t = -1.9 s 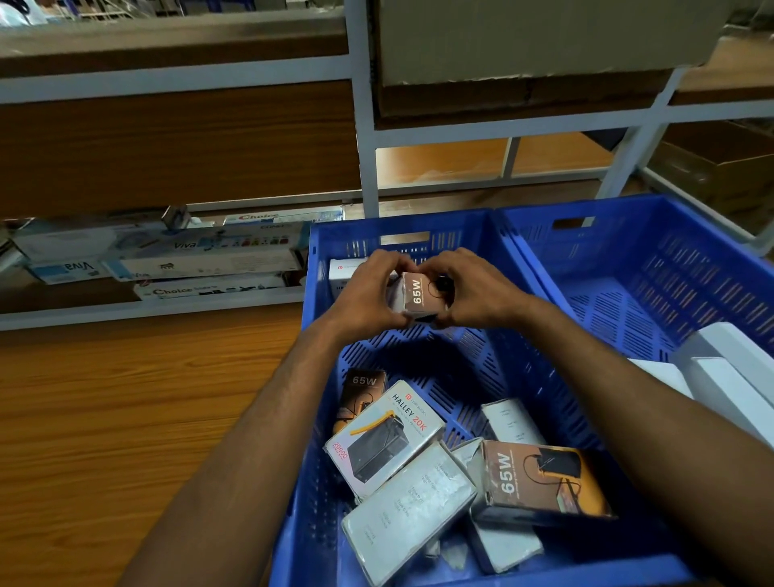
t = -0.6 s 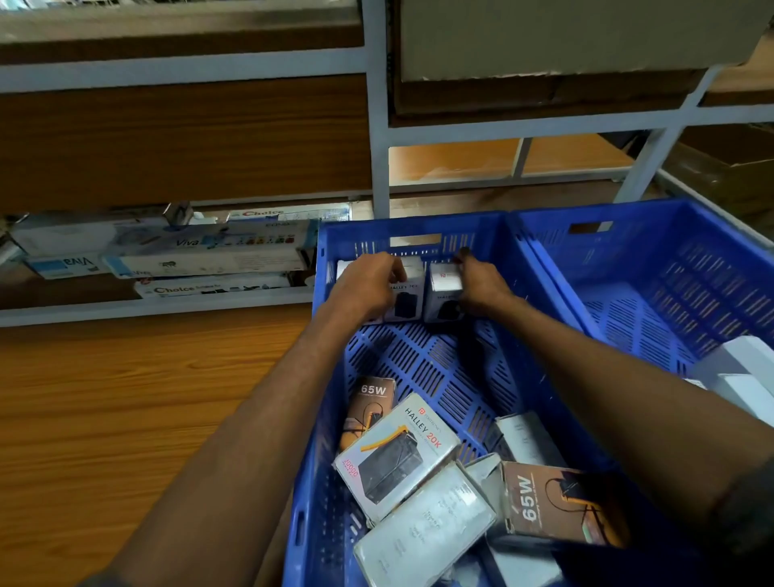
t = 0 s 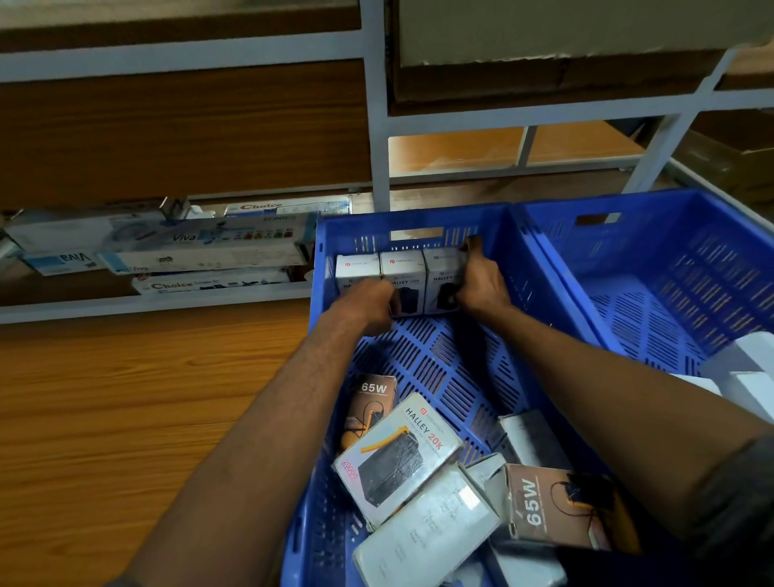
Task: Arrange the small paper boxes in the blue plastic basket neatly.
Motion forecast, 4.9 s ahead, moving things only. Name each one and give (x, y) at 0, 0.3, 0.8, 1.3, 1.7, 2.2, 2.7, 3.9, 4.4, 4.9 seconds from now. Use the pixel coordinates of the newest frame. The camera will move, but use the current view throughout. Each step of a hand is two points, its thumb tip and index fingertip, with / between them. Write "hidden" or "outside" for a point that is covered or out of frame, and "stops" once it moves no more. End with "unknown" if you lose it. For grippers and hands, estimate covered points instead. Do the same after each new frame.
small white and brown Halley box: (397, 458) (397, 458) (397, 458) (397, 458) (394, 477) (419, 418) (429, 329) (414, 299) (381, 307) (392, 330)
left hand: (387, 327)/(397, 315) (368, 303)/(380, 301) (359, 324)/(369, 316) (359, 317)/(370, 308) (381, 363)/(383, 361) (393, 381)/(398, 380) (412, 334)/(395, 279) (317, 298)/(345, 284) (341, 298)/(358, 295) (361, 295)/(359, 272)
right hand: (463, 265)/(462, 253) (394, 317)/(422, 310) (366, 431)/(379, 434) (358, 446)/(369, 459) (387, 446)/(391, 444) (442, 391)/(415, 355) (433, 324)/(430, 262) (415, 321)/(441, 226) (433, 319)/(419, 273) (397, 359)/(400, 246)

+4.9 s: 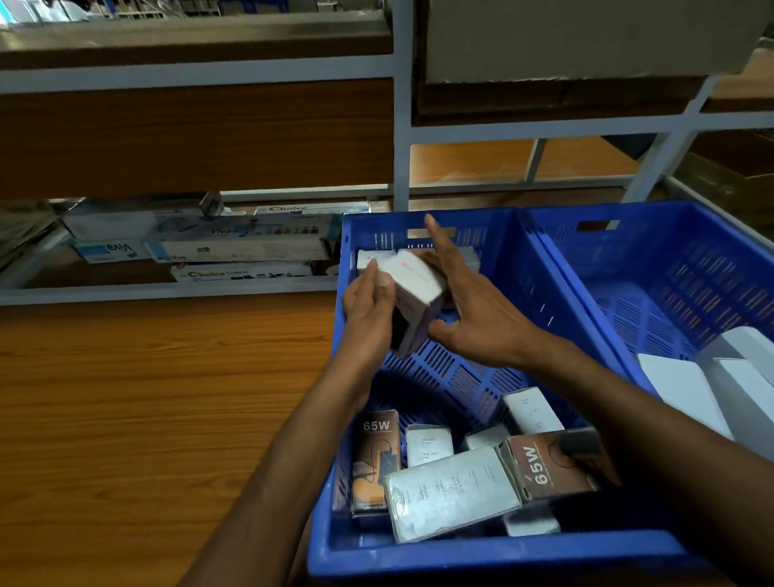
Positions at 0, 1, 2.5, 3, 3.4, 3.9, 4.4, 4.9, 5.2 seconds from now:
small white and brown Halley box: (411, 299) (375, 301) (385, 297) stops
small white and brown Halley box: (453, 494) (453, 494) (430, 438) (442, 302) (425, 281) (447, 277) (457, 300) (447, 320) (425, 310)
left hand: (387, 269)/(383, 254) (338, 282)/(336, 270) (383, 293)/(390, 284) (418, 284)/(401, 265) (419, 315)/(373, 251) (431, 313)/(417, 268) (403, 294)/(383, 250) (362, 281)/(359, 270) (368, 284)/(367, 275)
right hand: (414, 327)/(421, 229) (391, 314)/(386, 279) (431, 454)/(391, 387) (452, 301)/(454, 265) (458, 319)/(473, 245) (445, 320)/(476, 220) (462, 329)/(465, 264) (459, 346)/(456, 296) (433, 327)/(439, 284)

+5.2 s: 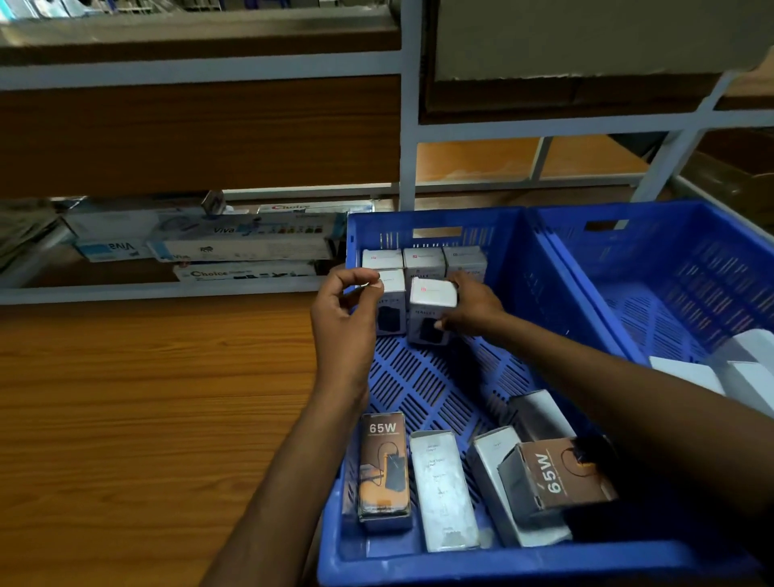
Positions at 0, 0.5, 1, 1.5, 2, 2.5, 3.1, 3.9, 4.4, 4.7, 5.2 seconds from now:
small white and brown Halley box: (560, 477) (560, 477) (575, 475) (528, 408) (476, 326) (462, 295) (488, 298) (480, 313) (471, 296) (472, 298) (480, 311)
left hand: (376, 286)/(375, 277) (383, 286)/(382, 278) (455, 354)/(460, 350) (482, 365)/(482, 362) (450, 328)/(424, 284) (444, 330)/(416, 269) (402, 298)/(397, 274) (406, 296)/(407, 282) (409, 294)/(410, 281) (407, 294)/(407, 281) (419, 305)/(420, 292)
right hand: (439, 328)/(445, 284) (434, 322)/(451, 295) (506, 480)/(475, 436) (495, 367)/(490, 341) (480, 286)/(473, 264) (467, 329)/(466, 259) (496, 293)/(509, 288) (500, 314)/(494, 283) (487, 280)/(496, 272) (480, 291)/(512, 249) (402, 475)/(420, 428)

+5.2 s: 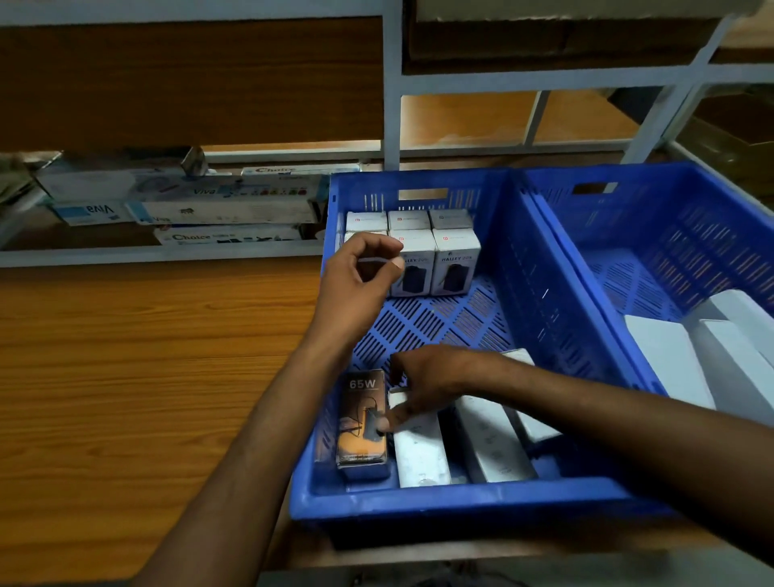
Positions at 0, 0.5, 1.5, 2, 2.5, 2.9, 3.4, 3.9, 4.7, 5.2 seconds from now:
small white and brown Halley box: (418, 441) (415, 276) (410, 241) (398, 236) (426, 253) (411, 220) (412, 244) (361, 277) stops
small white and brown Halley box: (363, 422) (363, 422) (363, 422) (363, 422) (363, 422) (363, 422) (363, 422) (363, 422) (363, 422) (364, 448)
left hand: (398, 261)/(398, 248) (377, 257)/(383, 230) (396, 289)/(390, 227) (390, 239)/(340, 197) (420, 292)/(404, 230) (376, 235)/(399, 243) (367, 224)/(352, 217) (339, 235)/(322, 220) (346, 238)/(337, 225) (355, 244)/(354, 235)
right hand: (380, 426)/(400, 385) (439, 260)/(429, 248) (427, 237)/(410, 221) (442, 275)/(416, 211) (442, 296)/(416, 222) (463, 190)/(433, 194) (422, 279)/(428, 215) (377, 312)/(385, 259) (361, 373)/(378, 370) (342, 423)/(358, 405)

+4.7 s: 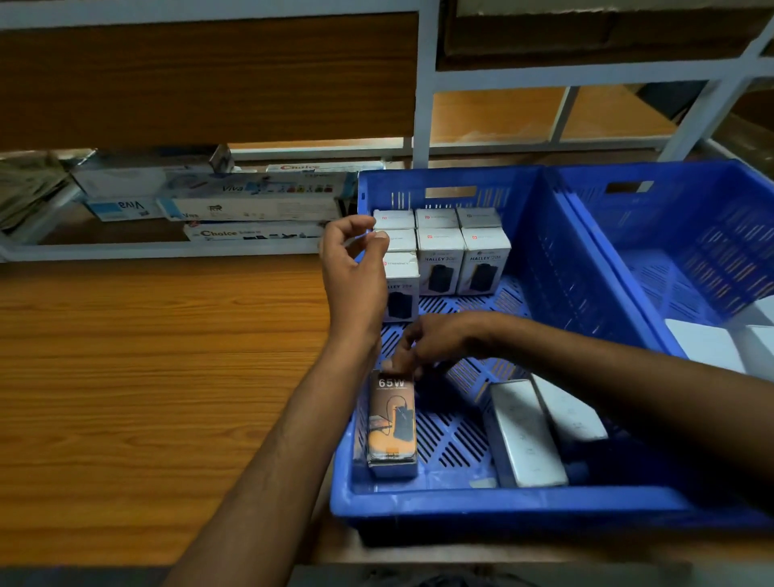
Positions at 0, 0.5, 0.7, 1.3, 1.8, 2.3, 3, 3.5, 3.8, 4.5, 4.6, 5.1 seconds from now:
small white and brown Halley box: (392, 422) (394, 448) (422, 448) (470, 263) (482, 256) (490, 241) (491, 248) (490, 284) (462, 291) (450, 280) (451, 282) (478, 276)
left hand: (381, 236)/(372, 223) (390, 242)/(390, 233) (388, 242)/(388, 234) (455, 249)/(445, 248) (450, 296)/(438, 236) (451, 262)/(436, 233) (417, 243)/(415, 234) (411, 239)/(405, 229) (405, 239)/(401, 228) (416, 239)/(410, 228) (430, 246)/(427, 236) (473, 363)/(469, 353)
right hand: (389, 371)/(405, 368) (372, 421)/(386, 403) (393, 411)/(394, 409) (496, 241)/(470, 227) (494, 220)/(477, 215) (488, 265)/(483, 198) (503, 221)/(497, 239) (496, 290)/(497, 271) (466, 306)/(461, 260) (449, 307)/(471, 286) (455, 311)/(474, 291) (506, 409)/(491, 384)

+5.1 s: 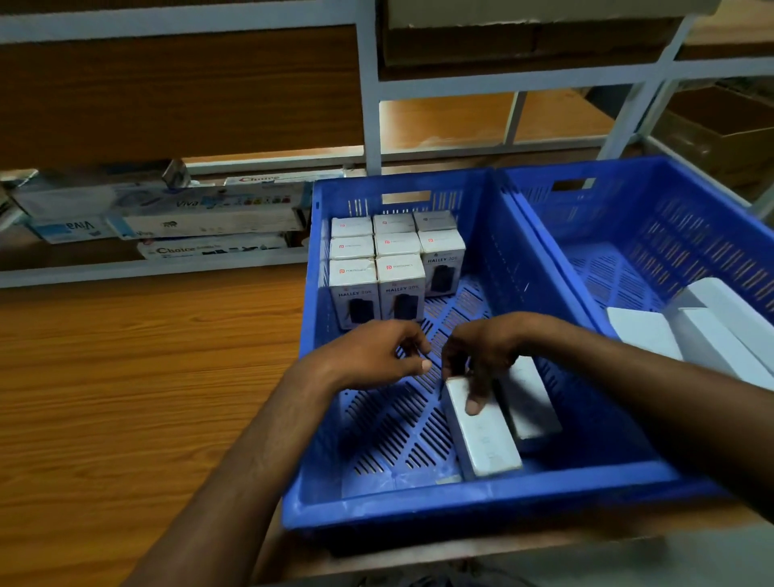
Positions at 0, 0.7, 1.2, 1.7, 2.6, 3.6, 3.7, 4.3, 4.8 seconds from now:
small white and brown Halley box: (481, 427) (433, 393) (440, 316) (436, 295) (422, 254) (469, 172) (467, 189) (457, 280) (448, 284)
left hand: (430, 364)/(427, 353) (428, 379)/(401, 375) (416, 293)/(413, 311) (422, 287)/(417, 262) (395, 283)/(383, 235) (366, 263)/(356, 234) (368, 262)/(358, 235) (373, 261)/(366, 238) (377, 260)/(372, 240)
right hand: (467, 405)/(452, 382) (449, 415)/(424, 363) (427, 267)/(435, 284) (444, 229)/(424, 239) (429, 280)/(430, 218) (492, 207)/(462, 201) (484, 212)/(468, 205) (473, 286)/(468, 255) (466, 291)/(473, 256)

